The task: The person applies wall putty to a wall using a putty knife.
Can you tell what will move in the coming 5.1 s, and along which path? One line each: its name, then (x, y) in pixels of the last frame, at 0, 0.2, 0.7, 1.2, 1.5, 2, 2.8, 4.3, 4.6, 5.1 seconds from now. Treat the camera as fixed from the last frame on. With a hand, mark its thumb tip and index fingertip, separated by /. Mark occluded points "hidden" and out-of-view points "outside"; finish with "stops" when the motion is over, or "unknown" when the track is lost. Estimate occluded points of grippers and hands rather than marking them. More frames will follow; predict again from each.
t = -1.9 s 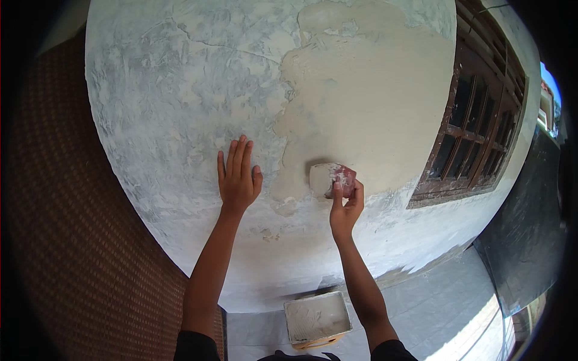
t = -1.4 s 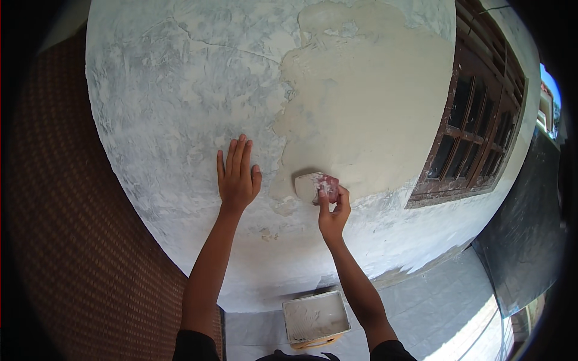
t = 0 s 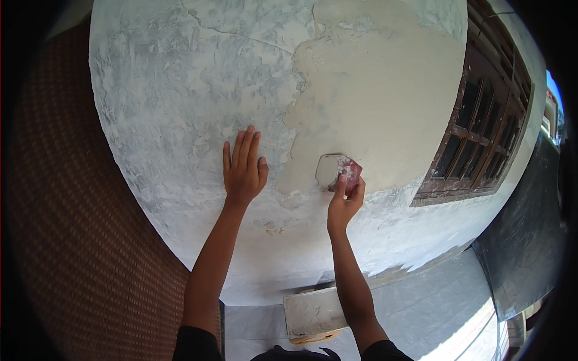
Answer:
red plastic putty knife: (339, 172) (297, 193) (334, 183) (371, 186) (347, 187) (372, 191) (348, 188) (347, 189) (327, 191) (315, 196)
right hand: (334, 182)/(342, 177) (306, 195)/(311, 189) (339, 186)/(347, 181) (374, 191)/(377, 189) (349, 191)/(355, 187) (375, 196)/(379, 193) (352, 193)/(356, 189) (344, 194)/(351, 189) (332, 195)/(339, 191) (321, 201)/(327, 192)

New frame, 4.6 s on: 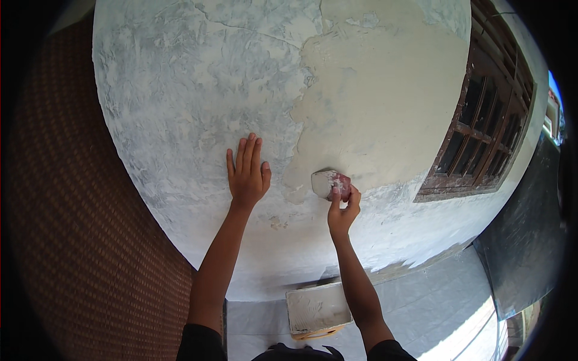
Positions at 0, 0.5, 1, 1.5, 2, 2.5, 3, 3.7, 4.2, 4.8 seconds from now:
red plastic putty knife: (331, 185) (319, 190) (295, 194) (392, 194) (349, 251) (328, 310) (324, 321) (326, 325) (314, 326) (297, 327)
right hand: (336, 189)/(343, 185) (325, 195)/(331, 186) (302, 200)/(305, 190) (395, 201)/(396, 199) (356, 251)/(353, 252) (332, 309)/(331, 306) (330, 321)/(327, 318) (332, 324)/(327, 323) (318, 325)/(315, 323) (301, 326)/(298, 323)

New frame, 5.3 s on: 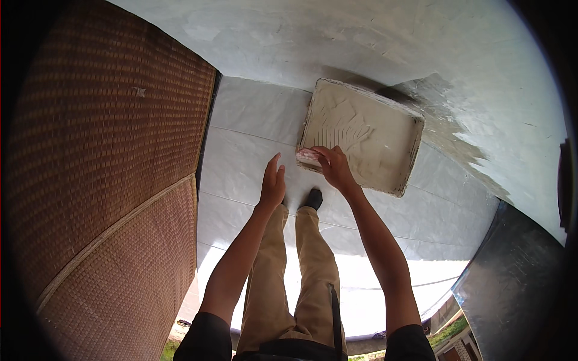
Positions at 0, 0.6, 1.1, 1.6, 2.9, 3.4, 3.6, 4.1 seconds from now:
red plastic putty knife: (309, 157) (314, 155) (396, 139) hidden hidden hidden hidden hidden
right hand: (319, 157)/(313, 149) (321, 147)/(317, 142) (418, 145)/(416, 121) unknown

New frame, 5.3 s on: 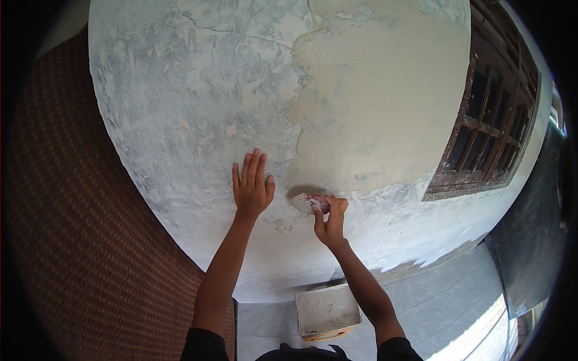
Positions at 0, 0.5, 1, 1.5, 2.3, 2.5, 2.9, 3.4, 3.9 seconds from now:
red plastic putty knife: (310, 203) (343, 191) (339, 199) (315, 199) (313, 195) (318, 192) (307, 199) (356, 183) (314, 195)
right hand: (315, 207)/(323, 197) (346, 196)/(356, 189) (342, 203)/(352, 196) (326, 202)/(332, 192) (315, 202)/(320, 192) (322, 196)/(329, 185) (316, 202)/(323, 192) (358, 187)/(365, 183) (321, 199)/(328, 187)

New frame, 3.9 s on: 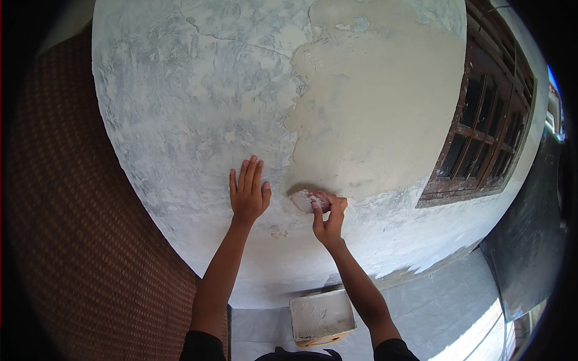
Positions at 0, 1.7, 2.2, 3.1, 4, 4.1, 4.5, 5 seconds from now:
red plastic putty knife: (310, 201) (330, 192) (380, 184) (378, 182) (369, 189) (357, 192) (344, 197) (341, 196)
right hand: (317, 205)/(323, 193) (346, 193)/(354, 186) (380, 187)/(385, 183) (377, 186)/(384, 182) (369, 194)/(374, 189) (367, 196)/(373, 192) (356, 200)/(362, 194) (351, 199)/(360, 191)

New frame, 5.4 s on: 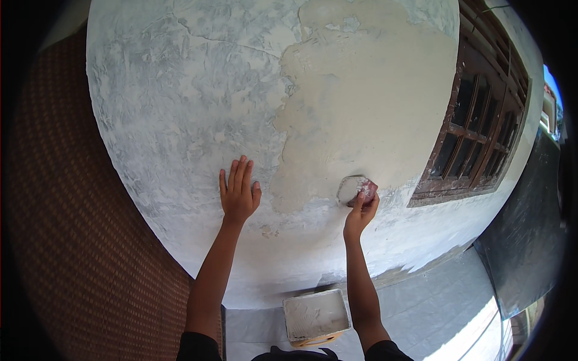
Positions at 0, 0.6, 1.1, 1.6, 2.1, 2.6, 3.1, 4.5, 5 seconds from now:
red plastic putty knife: (357, 190) (360, 192) (350, 195) (367, 190) (371, 196) (363, 193) (310, 204) (342, 194) (370, 192)
right hand: (363, 197)/(370, 191) (365, 197)/(372, 192) (361, 198)/(369, 191) (373, 194)/(378, 188) (373, 199)/(378, 195) (361, 199)/(369, 194) (314, 209)/(320, 201) (349, 197)/(356, 190) (374, 196)/(379, 191)

